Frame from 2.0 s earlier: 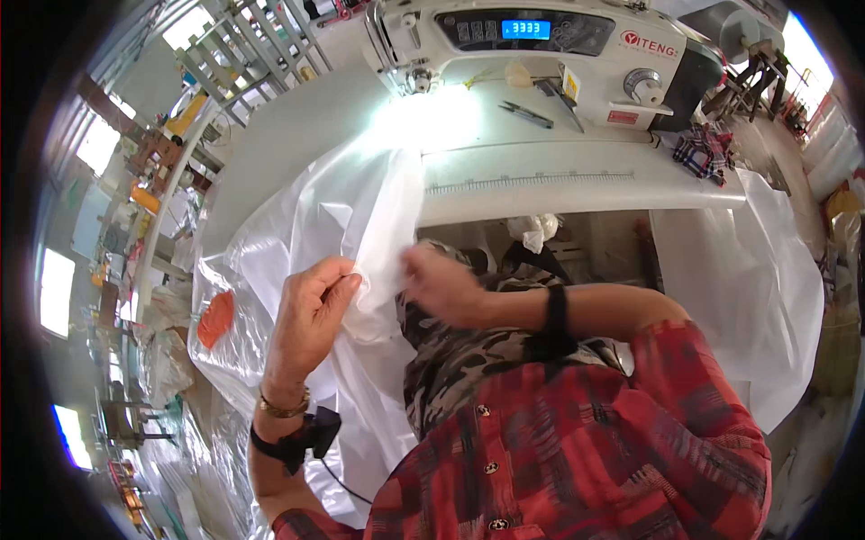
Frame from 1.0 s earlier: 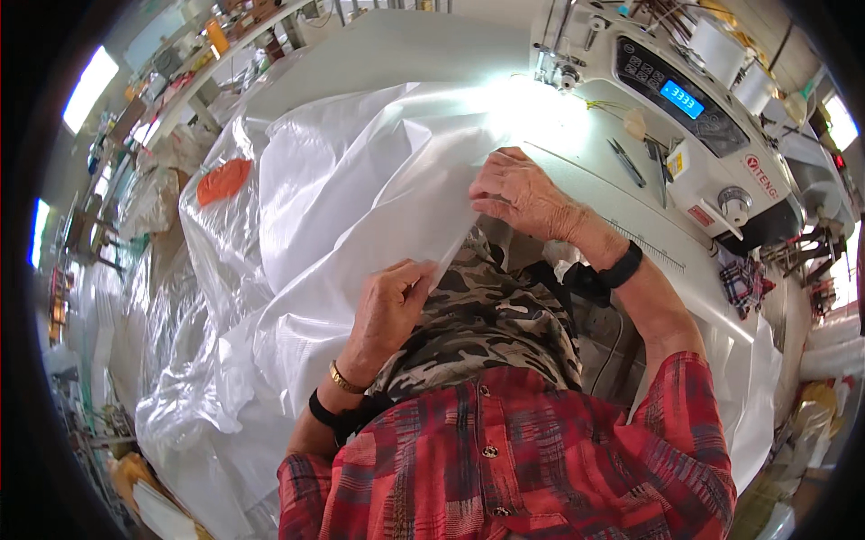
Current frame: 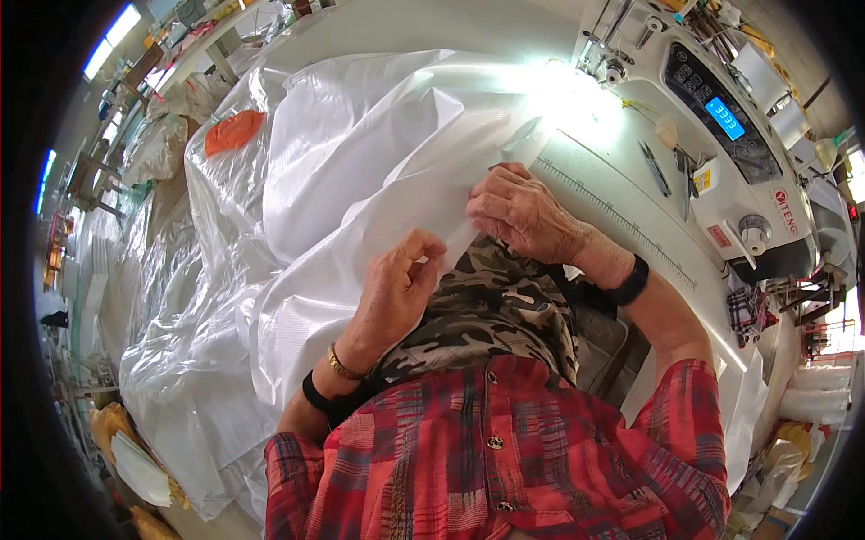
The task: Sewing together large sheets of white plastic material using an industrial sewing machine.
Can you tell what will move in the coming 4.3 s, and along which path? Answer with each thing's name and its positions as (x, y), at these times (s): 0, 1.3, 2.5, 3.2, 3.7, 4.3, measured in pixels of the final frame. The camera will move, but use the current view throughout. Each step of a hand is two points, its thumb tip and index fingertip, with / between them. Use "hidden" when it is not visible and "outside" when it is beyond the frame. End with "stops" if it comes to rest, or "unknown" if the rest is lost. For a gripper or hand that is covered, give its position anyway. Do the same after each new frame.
large white plastic sheet: (372, 189) (356, 200) (363, 199) (365, 193) (374, 183) (399, 165)
left hand: (436, 263)/(440, 252) (443, 255)/(448, 246) (439, 245)/(447, 226) (460, 238)/(468, 214) (454, 233)/(466, 215) (468, 260)/(483, 243)
right hand: (480, 227)/(476, 213) (470, 222)/(479, 213) (492, 186)/(505, 179) (519, 167)/(534, 152) (530, 143)/(550, 130) (544, 119)/(553, 109)

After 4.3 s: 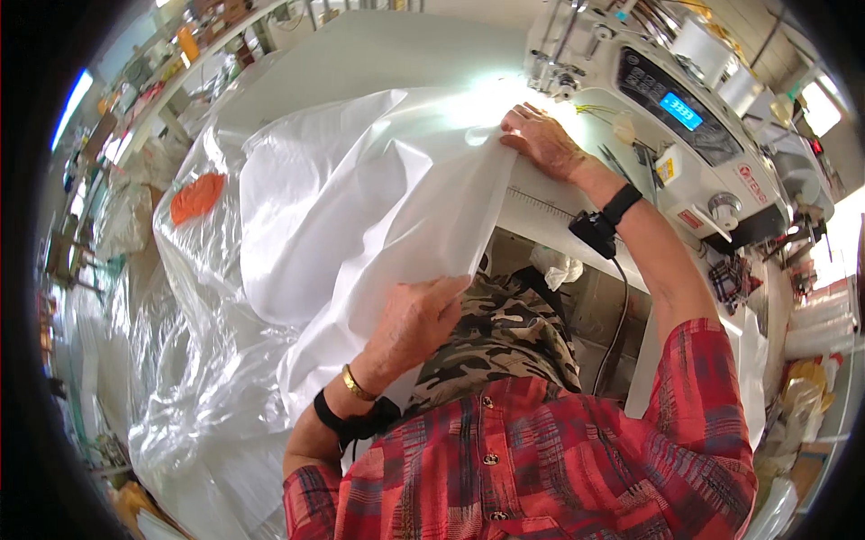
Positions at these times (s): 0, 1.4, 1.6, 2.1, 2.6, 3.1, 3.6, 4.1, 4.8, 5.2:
large white plastic sheet: (372, 216) (417, 133) (404, 136) (395, 172) (401, 177) (407, 174) (406, 156) (394, 158) (395, 170) (400, 172)
left hand: (457, 300)/(468, 280) (498, 161)/(490, 166) (508, 136)/(498, 136) (413, 186)/(412, 152) (396, 164)/(406, 146) stops
right hand: (503, 142)/(510, 131) (516, 172)/(515, 145) (523, 165)/(519, 156) (526, 154)/(526, 141) (413, 273)/(417, 271) (394, 273)/(386, 265) (423, 246)/(406, 249) (377, 270)/(376, 249) (376, 261)/(379, 249) (389, 248)/(396, 241)

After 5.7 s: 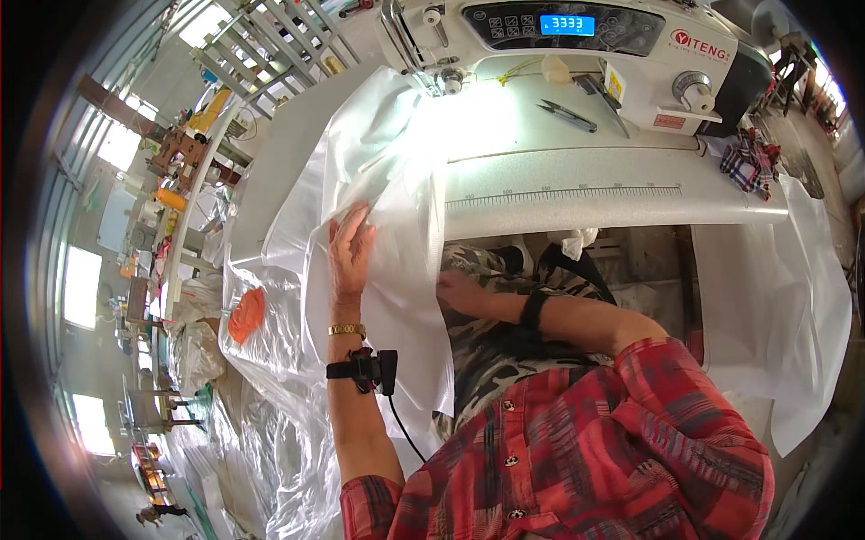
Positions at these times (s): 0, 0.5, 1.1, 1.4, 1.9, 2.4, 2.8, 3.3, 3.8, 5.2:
large white plastic sheet: (385, 229) (412, 264) (401, 262) (406, 256) (394, 274) (386, 285) (393, 286) (394, 284) (393, 279) (405, 271)
left hand: (369, 231)/(365, 211) (362, 234)/(358, 210) (440, 283)/(434, 230) (392, 313)/(392, 292) (296, 257)/(288, 262) (318, 266)/(307, 271) (412, 328)/(398, 329) (402, 319)/(390, 320) (399, 321)/(390, 321) (460, 311)/(453, 329)
right hand: (422, 284)/(422, 290) (586, 258)/(581, 275) (529, 323)/(506, 305) (531, 311)/(524, 305) (432, 176)/(411, 165) (454, 307)/(470, 301) (460, 341)/(485, 333) (443, 323)/(446, 284) (460, 331)/(465, 324) (480, 367)/(470, 354)

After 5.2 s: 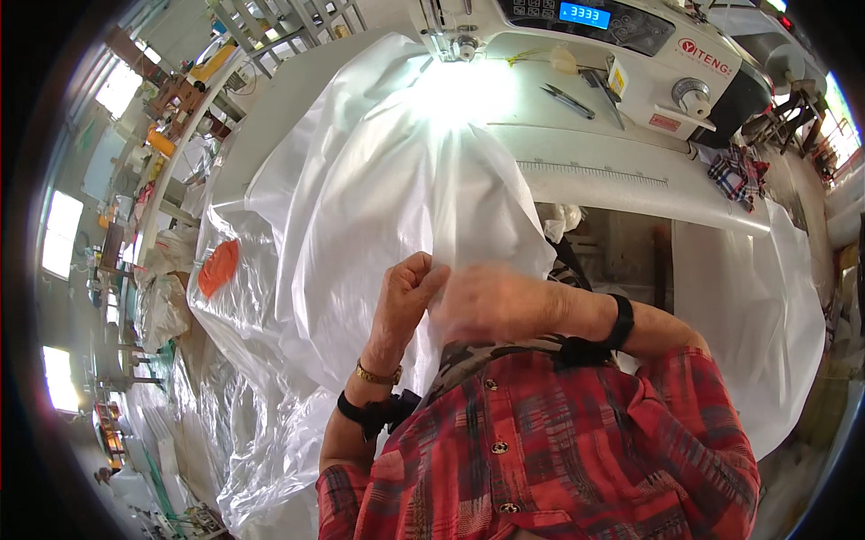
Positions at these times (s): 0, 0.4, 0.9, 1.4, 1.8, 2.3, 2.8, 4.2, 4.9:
large white plastic sheet: (399, 216) (390, 213) (383, 221) (369, 221) (364, 228) (343, 190) (345, 224) (344, 237) (349, 229)
left hand: (446, 266)/(436, 283) (450, 277)/(450, 275) (449, 268)/(447, 280) (462, 276)/(455, 277) (445, 273)/(448, 284) (387, 242)/(383, 240) (427, 291)/(427, 285) (405, 263)/(408, 252) (431, 282)/(437, 260)
right hand: (461, 324)/(452, 309) (456, 227)/(432, 193) (542, 232)/(546, 224) (483, 273)/(483, 263) (459, 319)/(458, 305) (382, 292)/(367, 273) (450, 283)/(445, 276) (454, 173)/(454, 152) (449, 140)/(454, 116)

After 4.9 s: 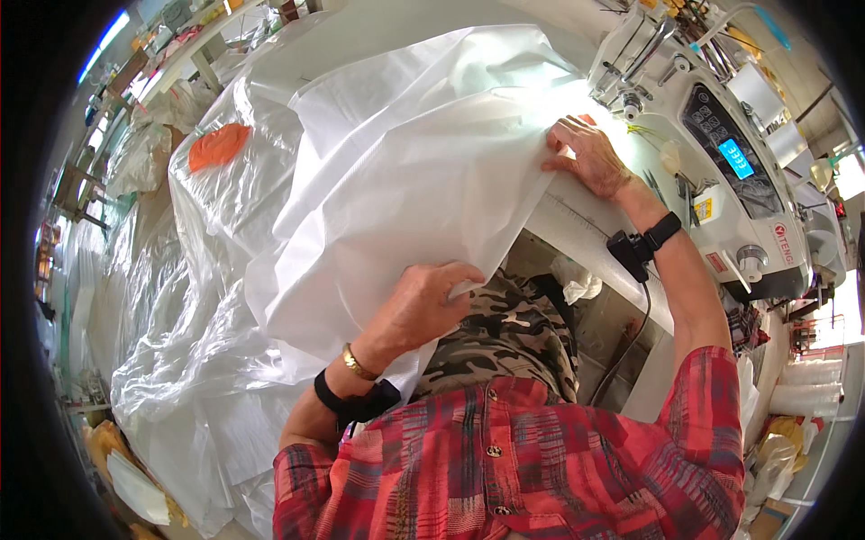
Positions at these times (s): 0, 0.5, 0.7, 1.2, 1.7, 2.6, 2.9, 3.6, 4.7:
large white plastic sheet: (399, 196) (431, 171) (440, 155) (446, 123) (438, 113) (447, 153) (453, 153) (463, 197) (334, 57)
left hand: (464, 299)/(480, 280) (486, 290)/(486, 291) (496, 274)/(490, 273) (531, 200)/(521, 199) (565, 152)/(555, 150) (451, 132)/(457, 129) (455, 132)/(461, 126) (413, 140)/(424, 127) (418, 308)/(425, 288)
right hand: (543, 167)/(559, 147) (554, 171)/(572, 147) (549, 172)/(569, 150) (547, 180)/(564, 149) (557, 173)/(568, 145) (434, 297)/(431, 290) (433, 265)/(433, 264) (530, 334)/(514, 336) (433, 319)/(410, 289)

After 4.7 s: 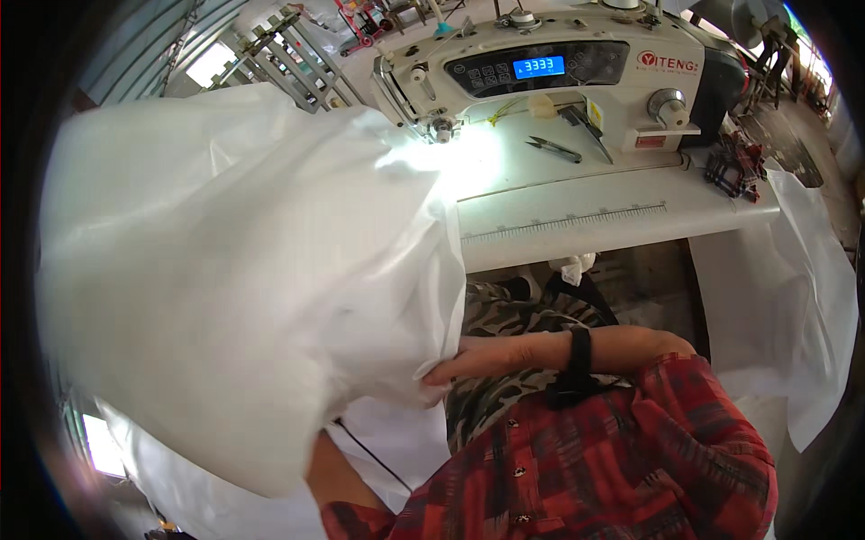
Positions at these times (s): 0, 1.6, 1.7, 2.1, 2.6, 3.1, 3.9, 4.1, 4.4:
large white plastic sheet: (270, 270) (369, 299) (369, 295) (370, 299) (374, 310) (369, 315) (369, 315) (373, 317) (372, 323)
left hand: (456, 376)/(454, 358) (461, 329)/(458, 293) (459, 330)/(457, 297) (390, 291)/(381, 293) (407, 298)/(394, 297) (457, 327)/(451, 322) (458, 322)/(461, 332) (462, 319)/(466, 328) (472, 322)/(476, 327)
right hand: (430, 385)/(415, 372) (471, 299)/(461, 299) (468, 298)/(457, 299) (445, 282)/(443, 281) (454, 325)/(452, 329) (464, 344)/(471, 347) (496, 351)/(495, 335) (543, 301)/(548, 294) (505, 352)/(509, 341)

